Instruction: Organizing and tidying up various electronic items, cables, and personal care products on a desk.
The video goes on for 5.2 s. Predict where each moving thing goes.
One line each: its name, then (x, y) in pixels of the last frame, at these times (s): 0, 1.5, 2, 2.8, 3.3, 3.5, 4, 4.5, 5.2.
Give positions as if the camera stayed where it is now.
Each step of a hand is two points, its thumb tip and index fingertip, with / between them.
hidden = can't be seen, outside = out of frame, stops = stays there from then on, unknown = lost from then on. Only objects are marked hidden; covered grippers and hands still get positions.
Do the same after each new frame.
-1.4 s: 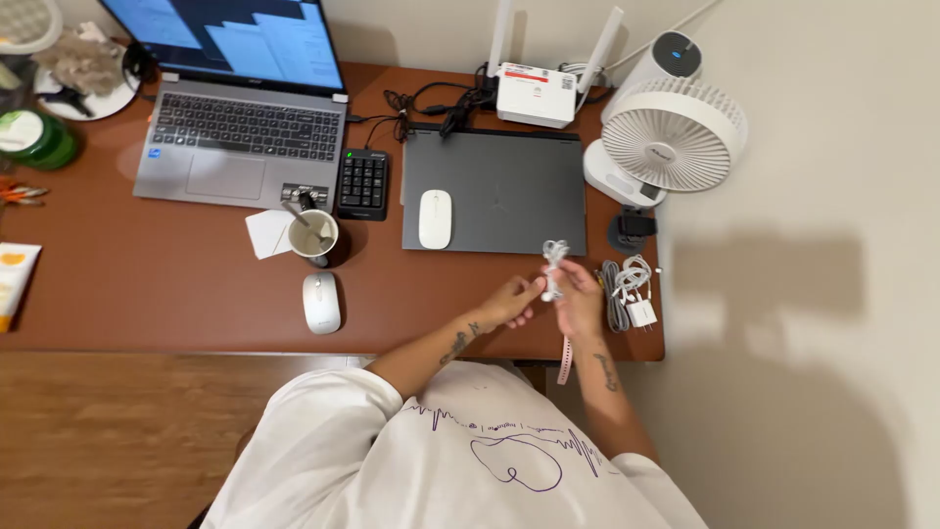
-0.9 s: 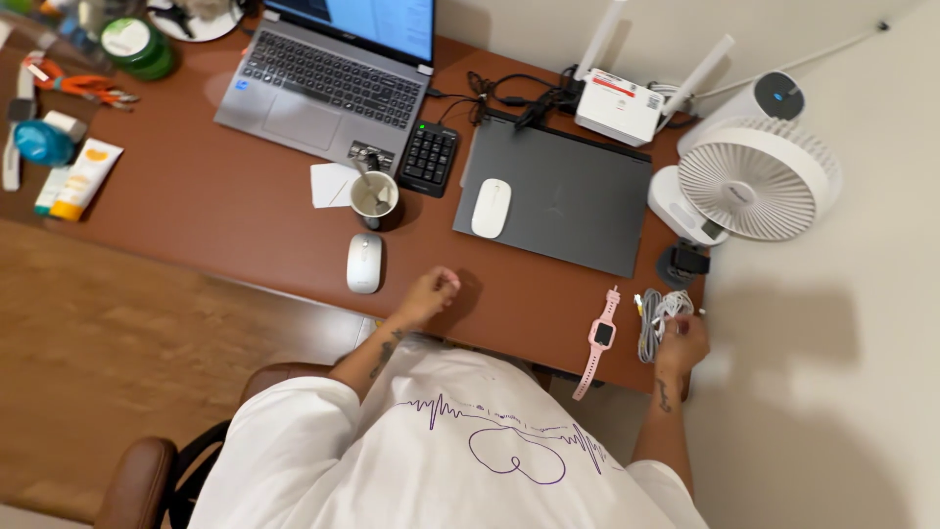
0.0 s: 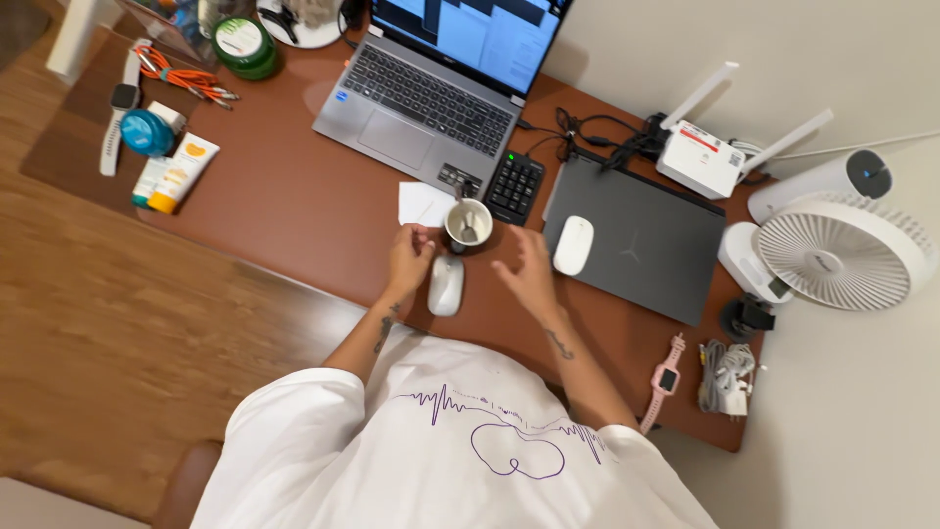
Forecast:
dark mug with spoon: (467, 225) (480, 237) (500, 280) (506, 310) stops
white paper square: (423, 204) (421, 196) (385, 240) (357, 267) stops
silver-white mouse with scroll wheel: (446, 285) (446, 285) (446, 285) (435, 298) (448, 262) (459, 235) (412, 201) (390, 194) (408, 208)
left hand: (432, 239)/(425, 230) (420, 217)/(416, 205) (373, 244)/(373, 247) (415, 282)/(414, 279) (446, 272)/(453, 256) (465, 266)/(467, 235) (440, 235)/(445, 209) (426, 204)/(429, 184) (450, 221)/(453, 211)
right hand: (498, 260)/(513, 226) (475, 270)/(498, 233) (491, 312)/(510, 277) (429, 309)/(452, 272) (466, 267)/(465, 253) (501, 243)/(471, 226) (494, 221)/(450, 198) (474, 223)/(448, 200) (441, 237)/(474, 209)

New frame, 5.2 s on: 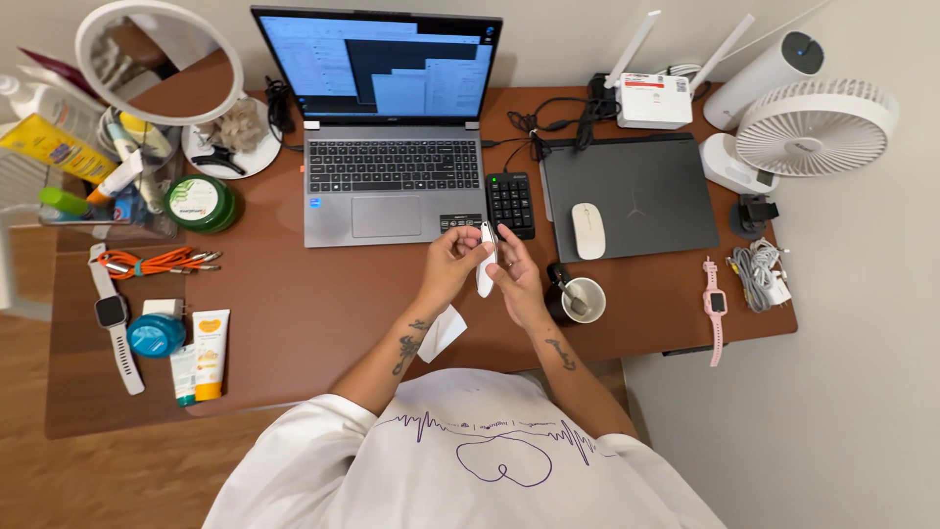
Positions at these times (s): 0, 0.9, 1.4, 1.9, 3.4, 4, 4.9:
silver-white mouse with scroll wheel: (486, 259) (555, 226) (561, 231) (595, 217) stops
flat white mouse: (587, 231) (585, 233) (594, 230) (620, 220) stops
left hand: (488, 247)/(483, 237) (472, 284)/(462, 270) (475, 290)/(466, 277) (472, 256)/(470, 249) (464, 249)/(465, 242) stops
right hand: (490, 265)/(501, 226) (531, 232)/(558, 210) (535, 234)/(562, 205) (523, 166)/(521, 161) (481, 171)/(483, 163) stops

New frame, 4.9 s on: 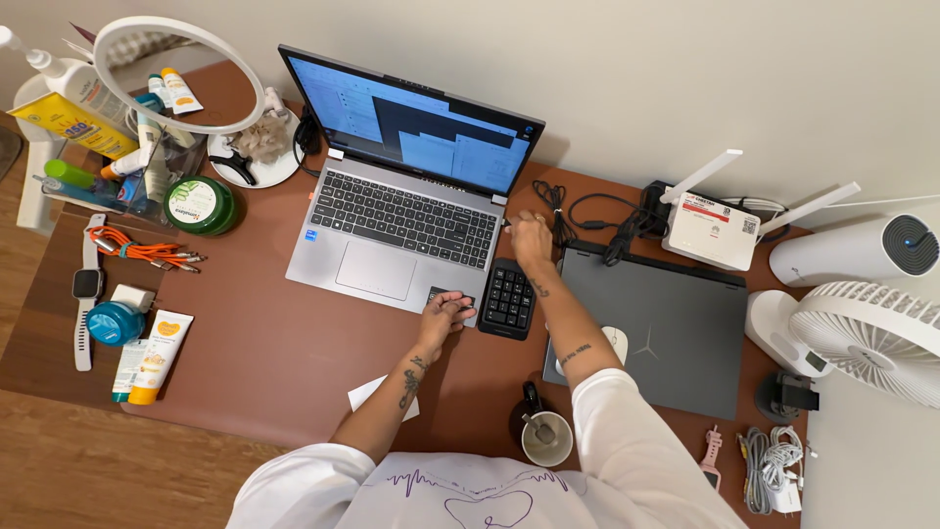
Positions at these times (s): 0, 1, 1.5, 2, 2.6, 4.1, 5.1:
black wired numeric keypad: (508, 298) (517, 296) (535, 289) (559, 296) (577, 327) (636, 383) (671, 349)
left hand: (454, 301)/(460, 295) (512, 266)/(510, 257) (533, 272)/(516, 228) (557, 333)/(533, 262) (559, 295)/(559, 294) (608, 330)/(606, 318) (631, 345)/(631, 294)
right hand: (510, 225)/(510, 221) (549, 221)/(570, 214) (567, 227)/(561, 221) (572, 281)/(579, 257) (595, 282)/(597, 287) (661, 360)/(673, 332) (674, 321)/(692, 312)

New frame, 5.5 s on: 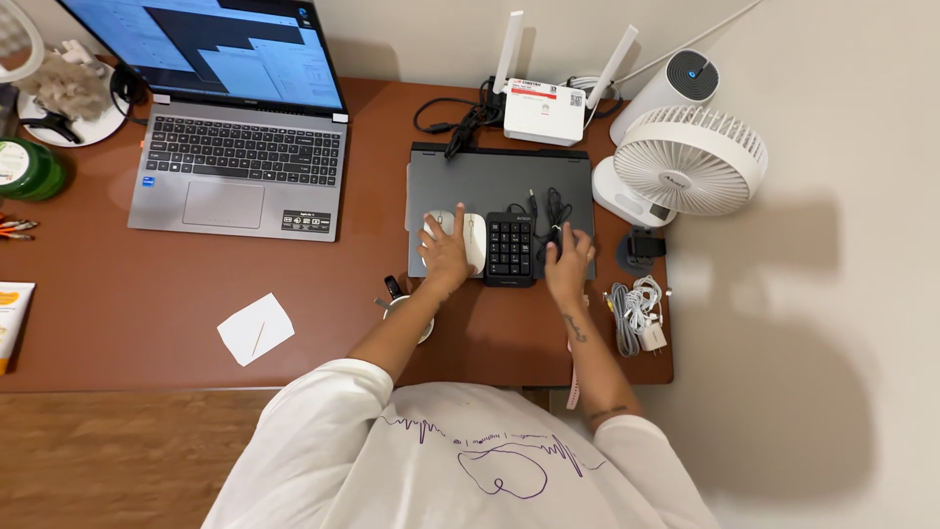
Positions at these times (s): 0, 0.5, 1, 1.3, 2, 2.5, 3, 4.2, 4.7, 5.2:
dark mug with spoon: (407, 319) (407, 319) (417, 312) (466, 316) (535, 340) (518, 367) stops
white paper square: (256, 329) (256, 329) (281, 314) (303, 307) (297, 322) (306, 329) (299, 332) (198, 325) (149, 327) (300, 316)
left hand: (475, 275)/(458, 205) (390, 272)/(385, 239) (315, 336)/(290, 288) (293, 337)/(267, 285) (292, 343)/(268, 300) (297, 338)/(301, 309) (316, 333)/(297, 308) (226, 316)/(230, 315) (200, 304)/(215, 304) (242, 329)/(248, 319)
right hand: (550, 244)/(564, 224) (424, 344)/(429, 289) (419, 346)/(401, 302) (469, 332)/(476, 289) (537, 336)/(566, 304) (340, 327)/(344, 291) (306, 323)/(309, 311) (281, 307)/(288, 296) (265, 308)/(273, 298) (390, 315)/(404, 308)

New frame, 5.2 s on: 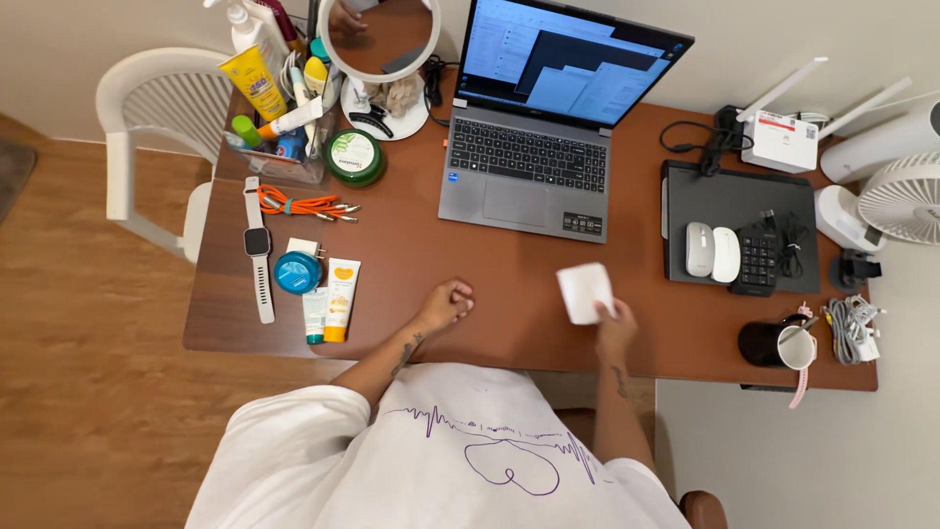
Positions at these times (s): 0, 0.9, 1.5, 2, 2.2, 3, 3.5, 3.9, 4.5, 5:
white paper square: (585, 292) (651, 322) stops
round blue jar: (297, 272) (297, 272) (297, 272) (297, 272) (297, 272) (297, 272) (300, 270) (302, 275) (246, 267) (255, 262)
left hand: (472, 302)/(471, 292) (460, 243)/(437, 230) (442, 223)/(429, 211) (460, 230)/(429, 203) (425, 218)/(400, 194) (338, 229)/(337, 215) (354, 288)/(318, 255) (364, 286)/(327, 253) (325, 279)/(287, 246) (330, 297)/(321, 253)
right hand: (598, 299)/(606, 295) (636, 269)/(637, 260) (610, 222)/(598, 234) (612, 224)/(616, 220) (586, 231)/(597, 214) (419, 225)/(417, 214) (362, 296)/(382, 245) (367, 293)/(381, 252) (367, 265)/(391, 238) (359, 219)/(355, 207)

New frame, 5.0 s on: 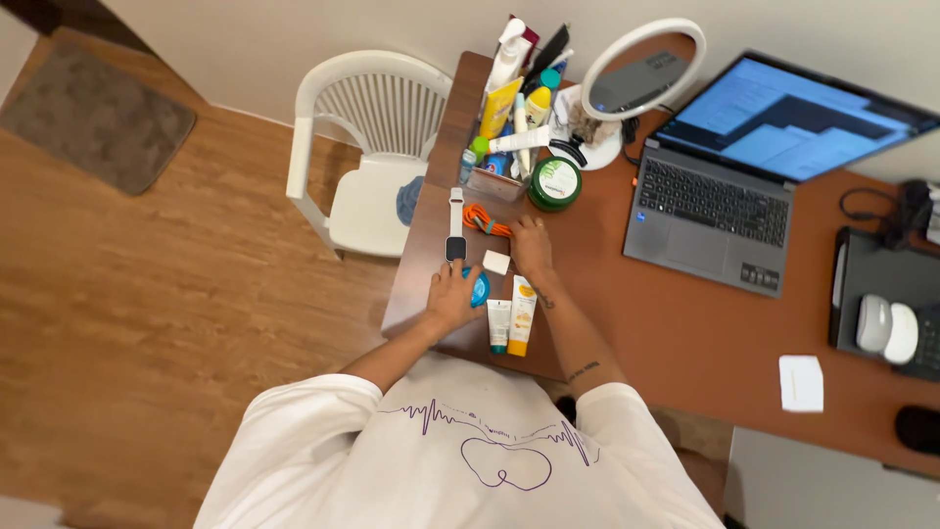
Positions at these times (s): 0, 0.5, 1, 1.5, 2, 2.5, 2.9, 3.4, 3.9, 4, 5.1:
round blue jar: (474, 287) (499, 291) (537, 299) (537, 299) (537, 299) (537, 299) hidden hidden hidden hidden hidden
bundled orange cable: (488, 223) (550, 258) (642, 325) (735, 348) (769, 371) (809, 406) (889, 450) (913, 451) (906, 410) (894, 408) (860, 412)
smartwatch with light gray strap: (455, 247) (455, 247) (449, 238) (645, 293) (750, 334) (807, 360) (876, 416) outside (916, 456) (898, 448) (894, 423)
left hand: (479, 310)/(478, 267) (498, 306)/(488, 266) (447, 245)/(419, 228) (616, 284)/(607, 264) (692, 314)/(704, 312) (735, 339)/(743, 342) (796, 390)/(799, 381) (866, 436)/(869, 422) (842, 429)/(848, 410) (831, 424)/(836, 406) (827, 415)/(810, 371)
right hand: (511, 237)/(509, 224) (555, 272)/(557, 265) (632, 324)/(630, 319) (717, 349)/(709, 337) (745, 379)/(741, 368) (789, 416)/(785, 403) (889, 470)/(871, 444) (907, 464)/(896, 453) (890, 423)/(903, 419) (876, 421)/(889, 416) (820, 418)/(842, 407)

